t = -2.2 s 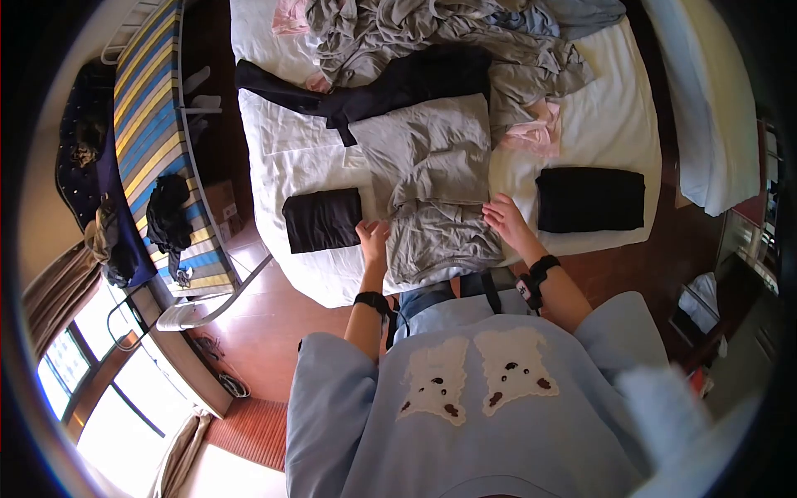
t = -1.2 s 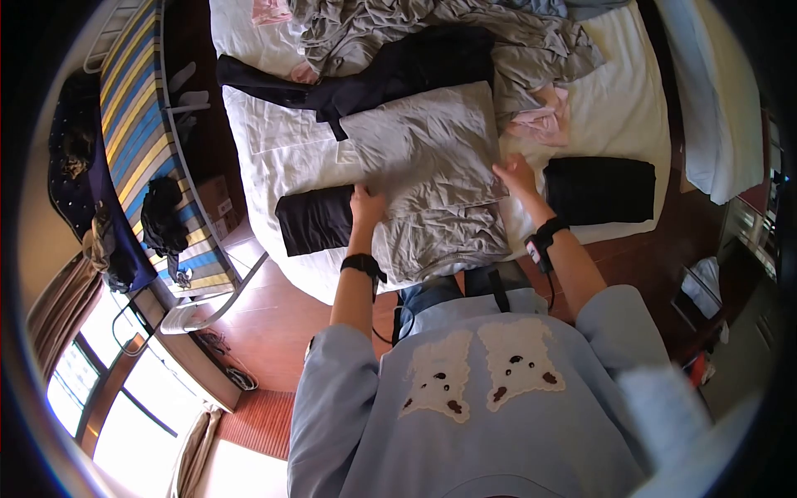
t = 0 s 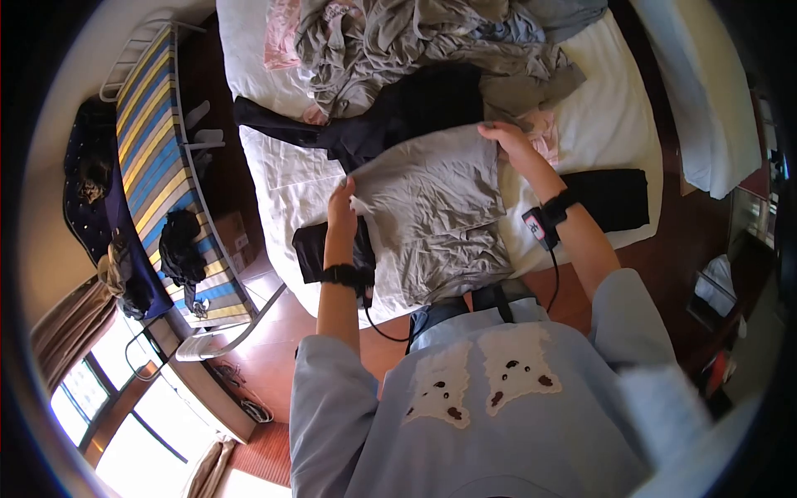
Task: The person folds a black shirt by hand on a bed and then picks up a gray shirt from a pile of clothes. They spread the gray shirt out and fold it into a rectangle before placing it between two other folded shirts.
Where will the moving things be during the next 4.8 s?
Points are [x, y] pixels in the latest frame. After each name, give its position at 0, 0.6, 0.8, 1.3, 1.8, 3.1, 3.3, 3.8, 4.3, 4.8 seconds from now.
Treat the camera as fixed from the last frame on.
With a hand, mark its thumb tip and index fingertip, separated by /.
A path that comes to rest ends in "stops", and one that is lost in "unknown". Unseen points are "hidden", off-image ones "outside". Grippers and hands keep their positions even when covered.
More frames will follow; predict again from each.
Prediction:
gray shirt: [436, 214] [449, 252] [449, 249] stops
left hand: [350, 178]/[353, 176] [389, 299]/[396, 296] [404, 299]/[405, 303] [407, 290]/[401, 292] [387, 230]/[392, 229] [375, 226]/[376, 227] [380, 225]/[384, 228] [382, 220]/[383, 226] [382, 221]/[383, 226] [373, 225]/[375, 228]
right hand: [480, 128]/[478, 132] [515, 262]/[510, 263] [509, 268]/[510, 274] [504, 254]/[510, 257] [495, 198]/[489, 202] [504, 193]/[503, 192] [494, 195]/[494, 196] [493, 200]/[484, 194] [489, 197]/[484, 194] [508, 192]/[505, 194]

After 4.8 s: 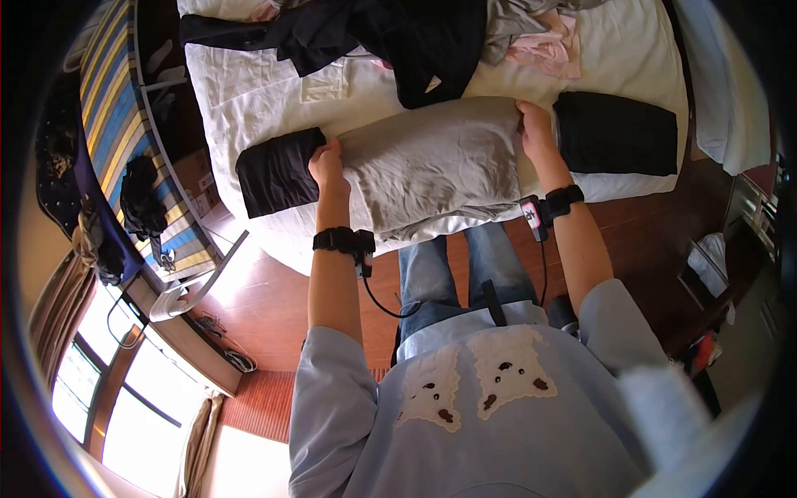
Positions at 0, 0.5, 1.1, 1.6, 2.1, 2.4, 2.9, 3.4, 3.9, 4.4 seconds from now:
gray shirt: [433, 164] [432, 164] [434, 165] [441, 127] [442, 157] [441, 155] [439, 152] [443, 155] stops
left hand: [335, 138]/[337, 142] [342, 139]/[344, 138] [361, 134]/[369, 132] [326, 176]/[320, 157] [379, 239]/[380, 228] [373, 201]/[372, 194] [377, 192]/[378, 188] [365, 193]/[367, 195] [375, 203]/[370, 214] [351, 135]/[365, 147]
right hand: [517, 103]/[513, 106] [501, 98]/[501, 98] [486, 120]/[478, 117] [552, 132]/[550, 103] [529, 215]/[522, 202] [518, 173]/[517, 165] [509, 166]/[503, 167] [531, 158]/[527, 161] [521, 165]/[525, 176] [520, 114]/[509, 117]

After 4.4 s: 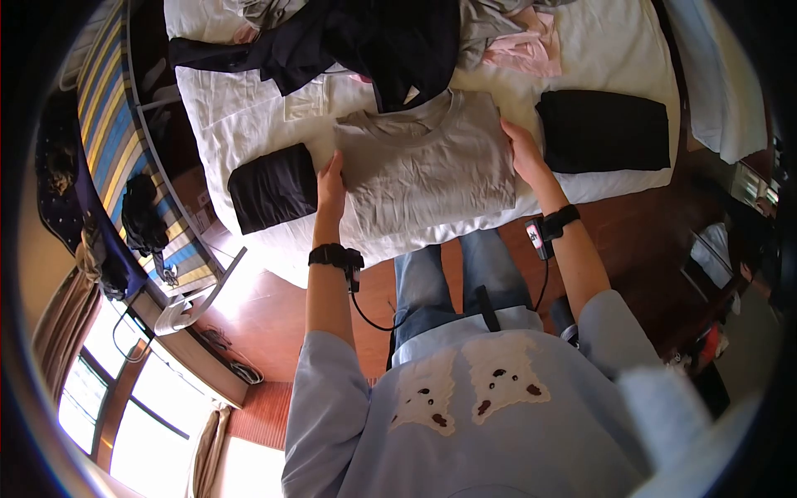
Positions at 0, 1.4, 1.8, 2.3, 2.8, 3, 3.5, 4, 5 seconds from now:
left hand: [335, 151]/[349, 161] [363, 194]/[355, 207] [361, 198]/[354, 202] [355, 206]/[350, 208] [366, 213]/[362, 216] [364, 217]/[359, 221] [363, 216]/[359, 221] [363, 213]/[366, 223] [343, 154]/[349, 157]
right hand: [502, 118]/[491, 123] [583, 341]/[580, 336] [489, 117]/[502, 122] [496, 171]/[505, 174] [501, 181]/[502, 180] [505, 180]/[509, 178] [503, 181]/[509, 179] [499, 182]/[506, 195] [492, 117]/[495, 123]

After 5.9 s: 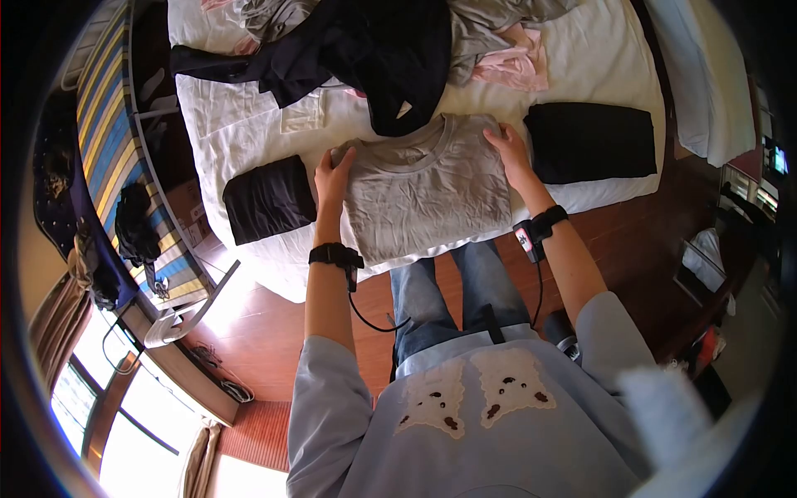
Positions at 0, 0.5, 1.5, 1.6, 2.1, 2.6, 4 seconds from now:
left hand: [350, 153]/[344, 150] [348, 188]/[334, 186] [368, 254]/[368, 256] [369, 252]/[369, 252] [360, 251]/[356, 249] [367, 248]/[371, 253] [353, 184]/[355, 180]
right hand: [487, 129]/[489, 130] [486, 152]/[494, 157] [497, 207]/[501, 214] [497, 208]/[502, 215] [502, 202]/[506, 210] [497, 187]/[500, 194] [479, 153]/[480, 153]

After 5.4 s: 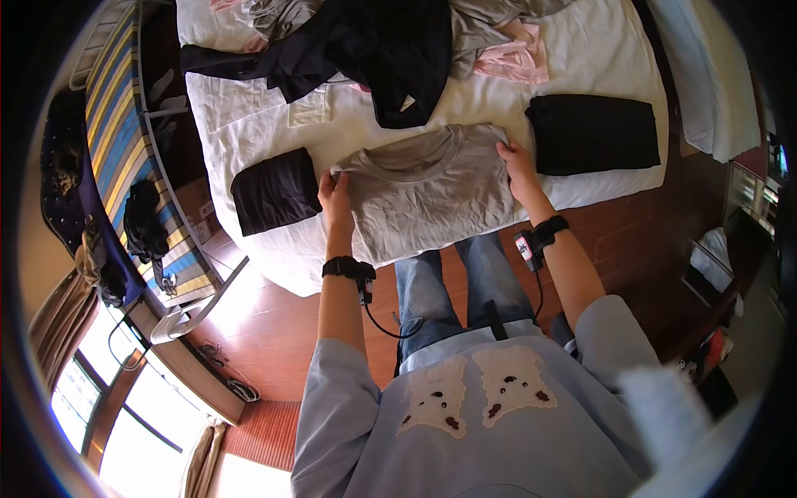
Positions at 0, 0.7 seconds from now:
left hand: [345, 172]/[342, 163] [355, 182]/[355, 184]

